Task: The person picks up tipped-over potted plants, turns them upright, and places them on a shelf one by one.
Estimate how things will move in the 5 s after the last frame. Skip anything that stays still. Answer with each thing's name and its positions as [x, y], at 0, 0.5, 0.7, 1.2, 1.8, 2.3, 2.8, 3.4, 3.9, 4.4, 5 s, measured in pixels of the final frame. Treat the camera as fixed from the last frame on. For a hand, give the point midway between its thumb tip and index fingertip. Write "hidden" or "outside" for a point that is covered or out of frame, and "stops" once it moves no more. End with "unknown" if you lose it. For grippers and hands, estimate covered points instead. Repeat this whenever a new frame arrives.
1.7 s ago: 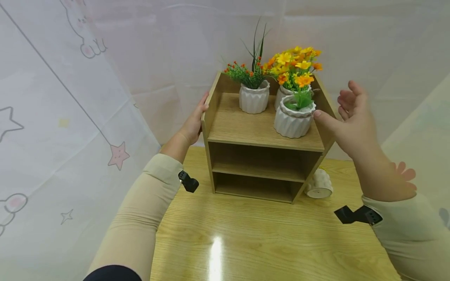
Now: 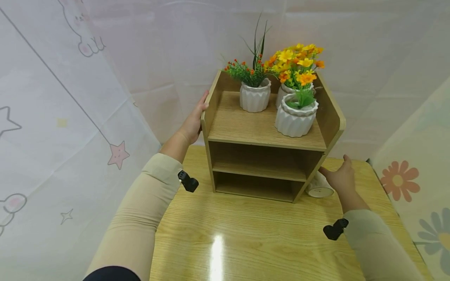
white bumpy pot with yellow sunflowers: [319, 186] [319, 186] [318, 181] [316, 180] [317, 180] [320, 182] [324, 186] [327, 191] [330, 194] [331, 199] [330, 202]
right hand: [339, 160] [329, 170] [327, 172] [324, 173] [324, 176] [327, 180] [332, 186] [338, 192] [342, 196] [343, 200] [340, 205]

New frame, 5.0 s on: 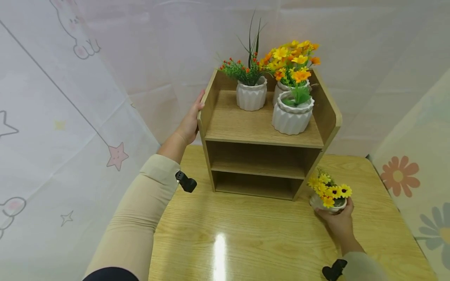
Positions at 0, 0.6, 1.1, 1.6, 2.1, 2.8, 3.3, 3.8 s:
white bumpy pot with yellow sunflowers: [328, 199] [328, 199] [332, 191] [356, 166] [378, 132] [401, 68] [357, 42] [297, 43]
right hand: [340, 201] [338, 201] [343, 194] [366, 169] [390, 135] [415, 69] [368, 45] [308, 44]

